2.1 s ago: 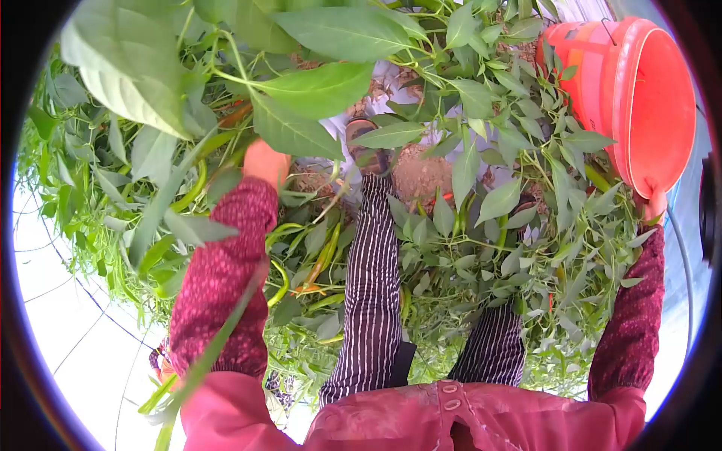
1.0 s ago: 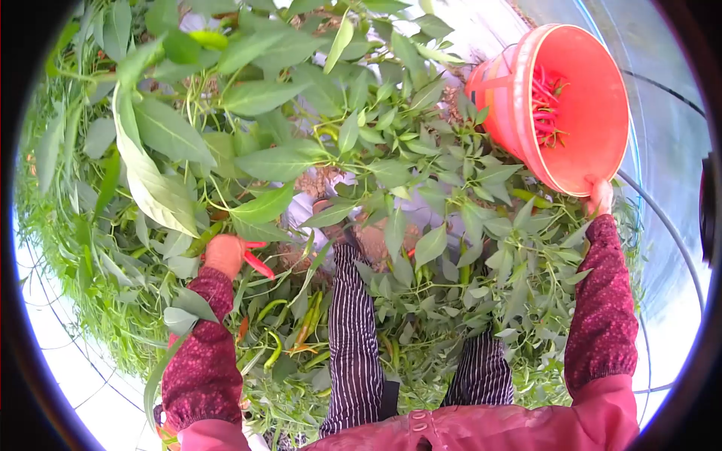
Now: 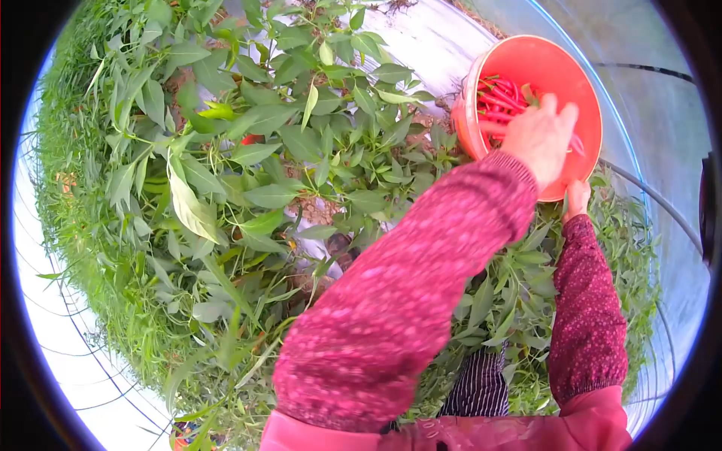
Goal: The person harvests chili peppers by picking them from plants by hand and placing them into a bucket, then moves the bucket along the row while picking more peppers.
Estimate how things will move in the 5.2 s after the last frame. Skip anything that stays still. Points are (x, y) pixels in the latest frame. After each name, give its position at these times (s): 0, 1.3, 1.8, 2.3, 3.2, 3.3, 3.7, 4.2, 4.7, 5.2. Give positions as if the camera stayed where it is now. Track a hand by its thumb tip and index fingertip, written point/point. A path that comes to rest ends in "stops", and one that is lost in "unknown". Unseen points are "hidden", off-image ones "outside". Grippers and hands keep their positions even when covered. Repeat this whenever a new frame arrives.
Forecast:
orange plastic bucket: (530, 96) (529, 122) (529, 123) (532, 123) (530, 124) (530, 124) (541, 120) (530, 124) stops
red chili peppers: (249, 140) (231, 144) (226, 219) (250, 190) (328, 111) (429, 133) hidden hidden hidden hidden
bunch of red chili peppers: hidden hidden hidden hidden (283, 48) (283, 48) (283, 48) (270, 103) (278, 114) (206, 219)
left hand: (559, 134)/(558, 124) (218, 138)/(222, 137) (240, 196)/(240, 200) (284, 105)/(284, 106) (309, 142)/(316, 121) (403, 186)/(427, 153) (539, 128)/(540, 99) (261, 114)/(261, 111) (277, 118)/(270, 116) (306, 211)/(295, 221)
right hand: (565, 178)/(567, 166) (568, 181)/(571, 171) (566, 181)/(569, 171) (567, 183)/(570, 173) (567, 182)/(569, 172) (566, 183)/(567, 171) (566, 181)/(569, 170) (567, 182)/(569, 172) (570, 184)/(571, 174) (576, 178)/(581, 164)

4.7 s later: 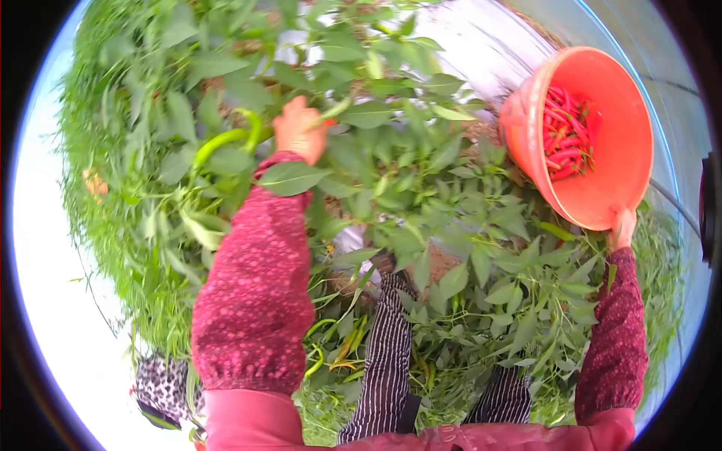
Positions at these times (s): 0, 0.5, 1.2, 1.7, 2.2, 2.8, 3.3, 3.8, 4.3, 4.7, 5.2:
orange plastic bucket: (579, 138) (577, 139) (560, 133) stops
bunch of red chili peppers: (325, 123) (261, 286) (221, 300) (116, 262) (183, 67) (186, 130) (172, 100) (112, 112) (157, 144) (206, 156) (203, 159)
long red chili pepper: hidden hidden hidden hidden (222, 87) (249, 61) (276, 50) (196, 86) hidden hidden hidden
left hand: (321, 124)/(313, 120) (365, 246)/(351, 254) (222, 242)/(225, 241) (233, 243)/(233, 230) (252, 247)/(252, 245) (237, 70)/(244, 66) (285, 73)/(285, 76) (192, 135)/(188, 129) (218, 210)/(223, 205) (214, 252)/(213, 244) (219, 246)/(221, 240)
right hand: (615, 205)/(616, 194) (624, 204)/(629, 189) (301, 280)/(306, 262) (190, 252)/(186, 231) (227, 47)/(233, 37) (292, 158)/(289, 129) (265, 148)/(263, 118) (170, 116)/(183, 92) (218, 154)/(228, 147) (269, 179)/(272, 166) (264, 184)/(269, 169)

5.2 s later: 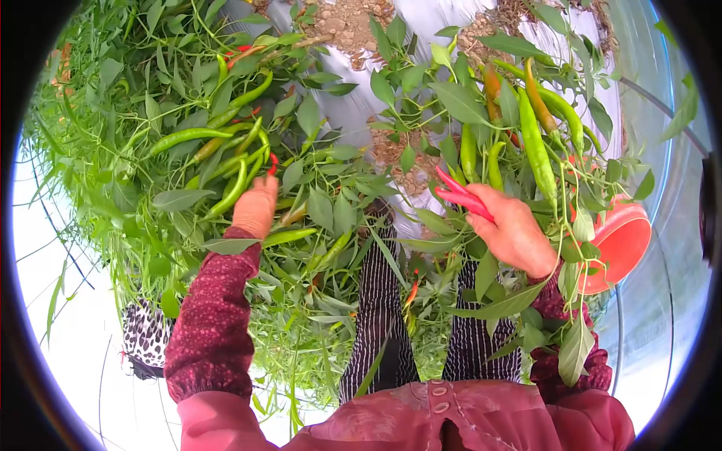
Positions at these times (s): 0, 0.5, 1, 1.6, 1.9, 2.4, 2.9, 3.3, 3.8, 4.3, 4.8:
bunch of red chili peppers: (463, 197) (456, 196) (455, 196) (453, 195) (453, 192) (448, 203) (425, 166) (363, 157) (321, 113) (254, 56) (204, 135)
small red chili pepper: (273, 165) (277, 178) (280, 189) (276, 192) (260, 165) (255, 167) (270, 183) (268, 210) (262, 156) (262, 78) hidden
left hand: (267, 198)/(269, 188) (272, 179)/(269, 178) (279, 193)/(269, 185) (273, 206)/(270, 202) (269, 171)/(265, 169) (267, 171)/(264, 165) (279, 188)/(278, 187) (276, 212)/(278, 210) (301, 167)/(298, 139) (202, 68)/(182, 77) (179, 152)/(180, 150)
right hand: (474, 219)/(472, 191) (466, 219)/(464, 188) (463, 220)/(462, 188) (460, 217)/(460, 186) (459, 217)/(456, 182) (461, 225)/(442, 199) (446, 195)/(437, 172) (372, 194)/(373, 154) (300, 119)/(306, 111) (256, 78)/(256, 54) (225, 140)/(215, 126)

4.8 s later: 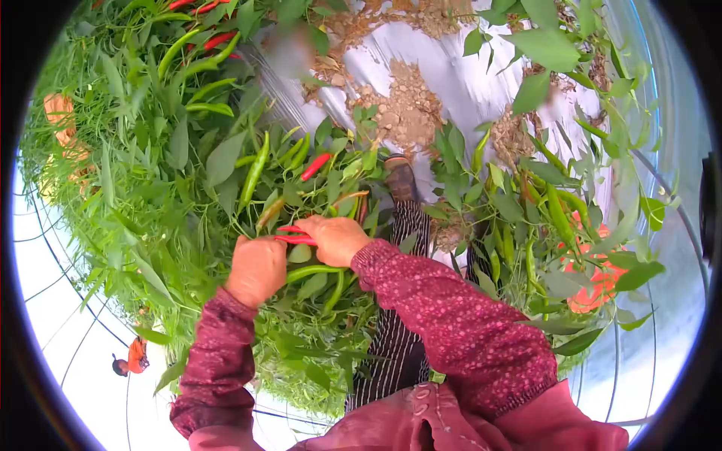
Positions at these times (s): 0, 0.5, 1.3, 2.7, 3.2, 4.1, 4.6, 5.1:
orange plastic bucket: (591, 271) (591, 271) (591, 271) (596, 265) (591, 261) (638, 102) (584, 7) (587, 19)
bunch of red chili peppers: (296, 236) (305, 249) (300, 230) hidden hidden hidden hidden hidden
red chili pepper: (315, 166) (323, 165) (272, 123) hidden hidden hidden hidden hidden
left hand: (278, 255)/(276, 252) (314, 176)/(312, 170) (275, 135)/(276, 136) (638, 288)/(643, 270) (569, 259)/(571, 234) (544, 28)/(538, 28) unknown
right hand: (319, 242)/(305, 227) (322, 245)/(307, 229) (324, 235)/(308, 203) (588, 298)/(579, 293) (573, 279)/(569, 271) (652, 177)/(649, 170) (603, 56)/(599, 57) (593, 82)/(591, 78)

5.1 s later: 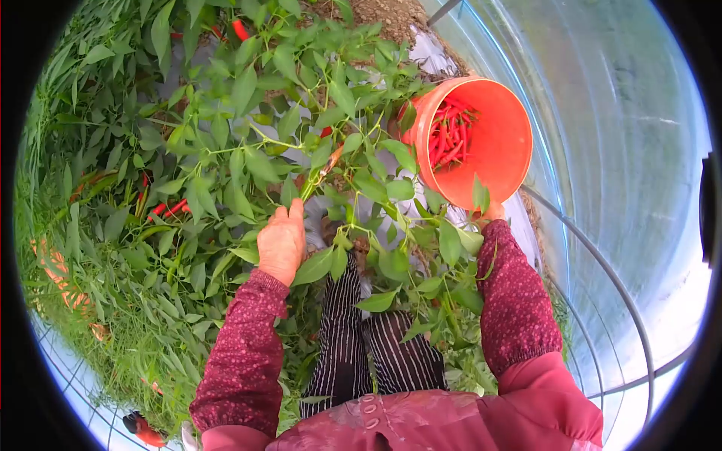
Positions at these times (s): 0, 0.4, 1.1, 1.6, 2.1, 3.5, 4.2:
left hand: (296, 224)/(296, 200) (313, 215)/(309, 190) (317, 247)/(316, 223) (324, 248)/(324, 223) (352, 256)/(348, 228) (316, 238)/(325, 209) (378, 224)/(376, 218)
right hand: (472, 208)/(472, 201) (485, 198)/(479, 198) (342, 141)/(347, 144) (364, 125)/(364, 121) (319, 138)/(316, 138) (386, 194)/(376, 175) (375, 214)/(364, 195)

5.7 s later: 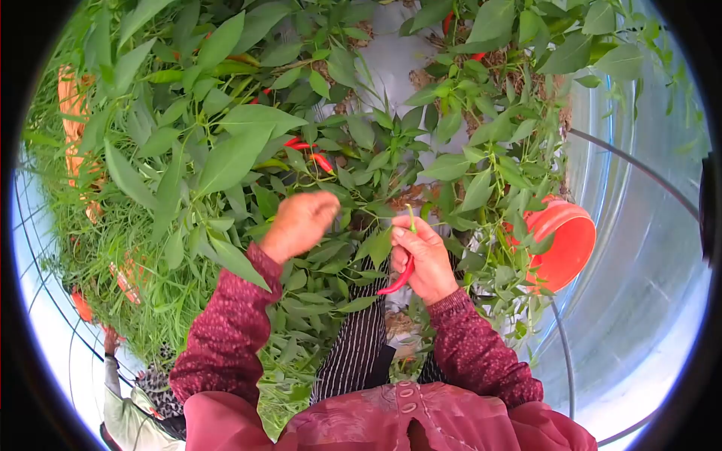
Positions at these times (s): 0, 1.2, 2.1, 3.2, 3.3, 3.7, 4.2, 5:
curved red chili pepper: (403, 271) (380, 259) (371, 250) (374, 239) (373, 237) (367, 231) (383, 233) (368, 266)
bunch of red chili peppers: (296, 143) (301, 142) (326, 170) (294, 152) (296, 156) (344, 183) (389, 193) (326, 237)
left hand: (335, 210)/(336, 207) (291, 144)/(292, 138) (310, 170)/(309, 165) (303, 175)/(298, 164) (304, 177)/(299, 166) (328, 204)/(322, 185) (368, 220)/(360, 195) (287, 208)/(288, 203)
right hand: (399, 230)/(396, 222) (356, 233)/(352, 227) (352, 224)/(347, 218) (359, 216)/(354, 209) (358, 214)/(354, 206) (361, 209)/(359, 190) (376, 200)/(374, 189) (339, 252)/(326, 232)

